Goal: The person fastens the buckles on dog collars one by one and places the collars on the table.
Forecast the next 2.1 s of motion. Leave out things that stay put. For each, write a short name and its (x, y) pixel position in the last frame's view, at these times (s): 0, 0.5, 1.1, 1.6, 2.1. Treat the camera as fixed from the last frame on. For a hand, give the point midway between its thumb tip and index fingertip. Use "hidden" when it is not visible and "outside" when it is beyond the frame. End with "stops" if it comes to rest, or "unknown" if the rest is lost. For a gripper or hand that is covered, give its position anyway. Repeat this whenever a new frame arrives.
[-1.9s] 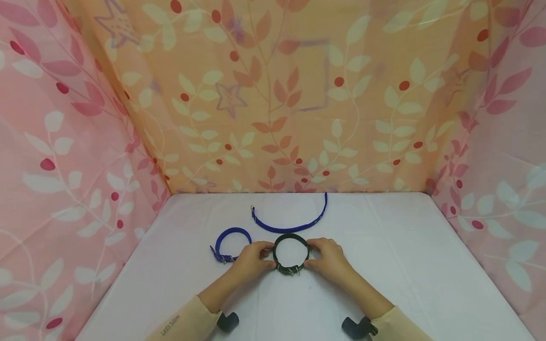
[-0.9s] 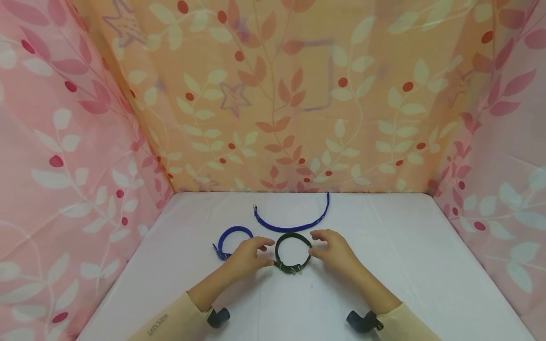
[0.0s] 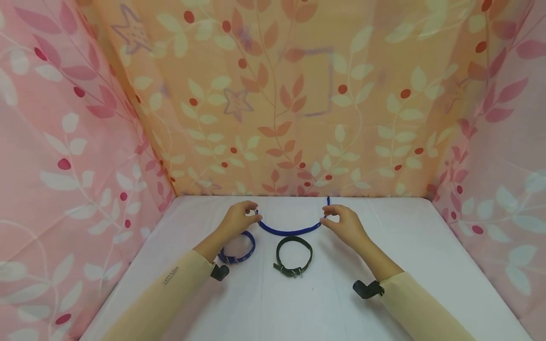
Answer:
right hand: (322, 215) (328, 203) (328, 204) (330, 207) (334, 199)

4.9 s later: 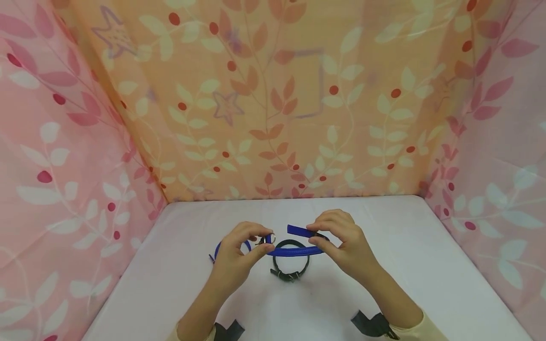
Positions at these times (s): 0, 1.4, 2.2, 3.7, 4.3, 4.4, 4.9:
larger blue dog collar: (292, 245) (290, 251) (291, 255) (288, 261) (290, 258) (290, 258) (288, 263)
left hand: (271, 241) (274, 245) (279, 251) (280, 251) (281, 250) (277, 246) (276, 247)
right hand: (308, 237) (300, 247) (296, 251) (293, 257) (293, 254) stops

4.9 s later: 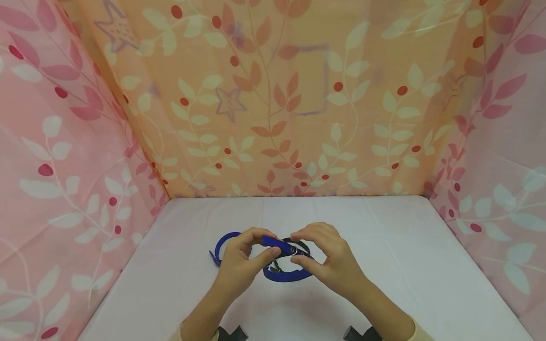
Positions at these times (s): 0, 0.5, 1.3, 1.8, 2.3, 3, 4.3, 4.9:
left hand: (276, 245) (267, 240) (285, 250) (290, 255) (288, 251) (283, 249) (287, 256) (284, 253)
right hand: (291, 250) (292, 250) (293, 252) (301, 244) (304, 238) (308, 243) (297, 257) (292, 253)

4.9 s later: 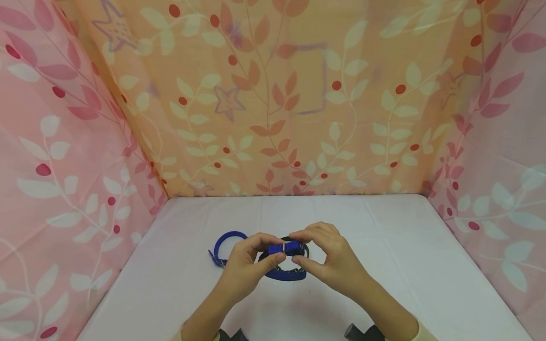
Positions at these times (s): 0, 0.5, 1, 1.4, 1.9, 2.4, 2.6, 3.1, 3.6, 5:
larger blue dog collar: (284, 261) (291, 258) (296, 253) (296, 251) (295, 261) (296, 261) (295, 260) (295, 259) (292, 262) (283, 263)
left hand: (282, 252) (274, 244) (264, 237) (275, 242) (285, 250) (289, 254) (290, 256) (287, 250) stops
right hand: (290, 251) (294, 247) (296, 245) (299, 241) (295, 245) (297, 247) (296, 247) (296, 247) (296, 248) (302, 255)

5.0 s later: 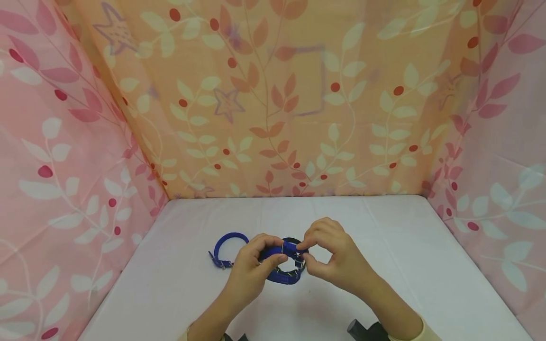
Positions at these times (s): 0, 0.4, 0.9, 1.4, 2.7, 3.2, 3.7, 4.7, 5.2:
larger blue dog collar: (282, 263) (282, 268) (283, 261) (286, 261) (291, 243) (291, 240) (296, 239) (294, 236) (305, 232)
left hand: (285, 253) (288, 257) (284, 253) (283, 253) (269, 236) (271, 238) (272, 236) (273, 235) (285, 236)
right hand: (301, 256) (301, 259) (298, 249) (296, 254) (309, 246) (310, 245) (312, 237) (314, 235) (326, 228)

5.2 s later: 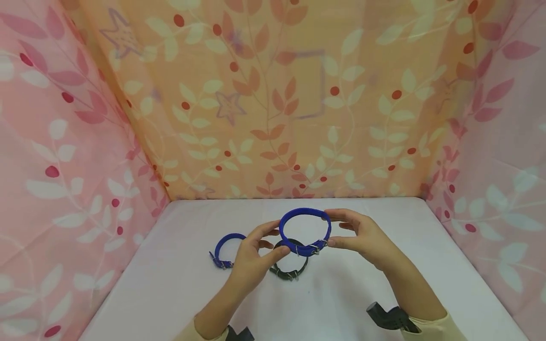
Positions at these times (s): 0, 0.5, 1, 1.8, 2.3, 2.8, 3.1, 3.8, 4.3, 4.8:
larger blue dog collar: (305, 232) (324, 232) (340, 237) (351, 250) (355, 253) stops
left hand: (285, 236) (306, 237) (323, 241) (337, 251) (341, 254) (343, 257) stops
right hand: (325, 229) (344, 231) (358, 238) (370, 251) (372, 255) (374, 258) stops

